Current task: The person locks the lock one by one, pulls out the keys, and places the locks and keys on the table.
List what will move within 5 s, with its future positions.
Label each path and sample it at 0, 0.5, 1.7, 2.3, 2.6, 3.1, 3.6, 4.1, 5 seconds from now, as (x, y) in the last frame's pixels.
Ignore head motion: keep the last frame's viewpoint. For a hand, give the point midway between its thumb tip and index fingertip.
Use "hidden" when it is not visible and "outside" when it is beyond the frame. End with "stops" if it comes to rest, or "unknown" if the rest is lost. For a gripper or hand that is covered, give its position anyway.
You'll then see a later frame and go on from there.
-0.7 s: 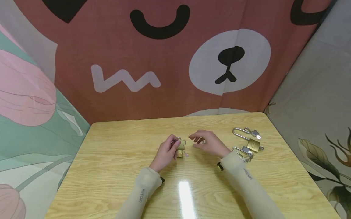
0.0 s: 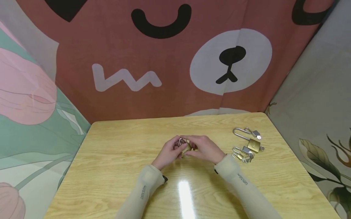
medium brass padlock: (186, 145) (189, 146) (196, 139) (195, 141) stops
small brass padlock: (239, 156) (239, 156) (239, 156) (239, 156) (239, 156) (239, 156) (240, 157) (235, 151) (189, 143)
left hand: (189, 145) (191, 146) (196, 150) (197, 152) (196, 152) (197, 154) (200, 157) (196, 156) (186, 149)
right hand: (184, 147) (186, 147) (195, 142) (195, 143) (196, 142) (220, 142) (243, 160) (238, 154) (192, 144)

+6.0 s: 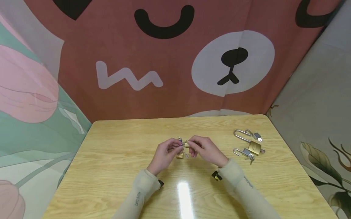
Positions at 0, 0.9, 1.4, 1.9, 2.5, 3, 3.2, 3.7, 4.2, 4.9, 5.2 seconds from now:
small brass padlock: (186, 145) (184, 147) (184, 146) (186, 147) (179, 145) (182, 148) (184, 149) (187, 150) (191, 151) (197, 152) (197, 153)
keys for small brass padlock: hidden hidden hidden hidden (205, 144) (206, 152) (206, 152) hidden hidden hidden hidden
left hand: (184, 147) (182, 152) (185, 149) (188, 148) (181, 147) (184, 150) (185, 151) (189, 151) (193, 152) (195, 156) (197, 159)
right hand: (188, 146) (187, 150) (185, 147) (188, 146) (205, 141) (207, 152) (207, 152) (199, 149) (191, 153) (199, 154) (199, 155)

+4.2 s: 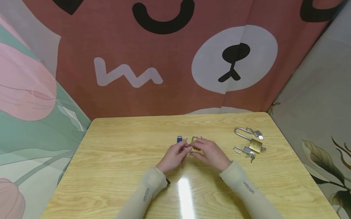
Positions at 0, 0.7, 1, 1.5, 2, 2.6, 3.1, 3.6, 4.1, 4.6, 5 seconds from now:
small brass padlock: (190, 150) (197, 151) (197, 151) (198, 152) (199, 152) (200, 151) (200, 151) (200, 151) (200, 151) hidden hidden
silver long-shackle padlock: (247, 150) (247, 150) (247, 150) (247, 150) (247, 150) (247, 150) (247, 150) (241, 147) (206, 145) (187, 146) (184, 145)
left hand: (193, 150) (195, 155) (197, 157) (198, 160) (199, 162) (202, 160) (213, 162) (211, 159) (196, 147) (183, 148) (180, 145)
right hand: (191, 151) (199, 152) (199, 153) (200, 153) (201, 154) (227, 146) (248, 153) (240, 149) (207, 146) (188, 146) (185, 144)

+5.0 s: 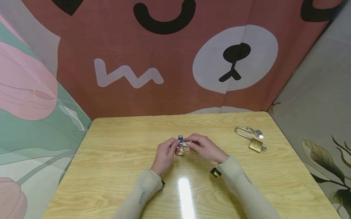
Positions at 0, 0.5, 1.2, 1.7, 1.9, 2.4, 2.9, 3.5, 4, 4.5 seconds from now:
silver long-shackle padlock: (185, 144) (183, 147) (183, 146) (183, 146) (182, 146) (182, 146) (182, 146) (180, 146) (178, 145) (174, 143)
left hand: (181, 145) (178, 145) (179, 144) (179, 143) (180, 145) (180, 145) (181, 144) (179, 143) (178, 143) (174, 141)

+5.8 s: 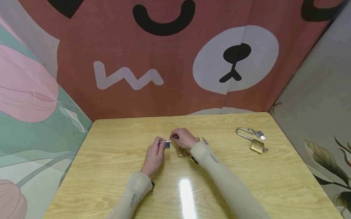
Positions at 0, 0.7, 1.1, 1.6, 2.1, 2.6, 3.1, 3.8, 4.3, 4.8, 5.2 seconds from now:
silver long-shackle padlock: (167, 145) (167, 144) (167, 139) (164, 139) (161, 139) (161, 141) stops
left hand: (166, 142) (167, 141) (167, 139) (162, 137) (159, 139) (159, 142) (160, 143) (160, 142) (174, 143) (196, 145) (207, 148)
right hand: (172, 140) (173, 136) (165, 141) (164, 140) (161, 140) (162, 142) (163, 143) (168, 139) (210, 137) (245, 139) (252, 144)

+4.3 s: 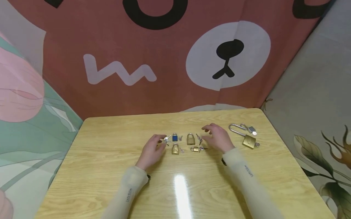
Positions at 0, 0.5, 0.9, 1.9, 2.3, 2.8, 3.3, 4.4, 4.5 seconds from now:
large brass long-shackle padlock with key: (249, 141) (249, 141) (248, 140) (212, 131) (191, 134) (182, 138) stops
left hand: (168, 140) (190, 142) (201, 144) (175, 138) (168, 135) (165, 134) (162, 131) (166, 139) (166, 140)
right hand: (203, 134) (238, 135) (245, 140) (210, 131) (188, 134) (180, 138) (177, 140) (179, 137) (178, 137)

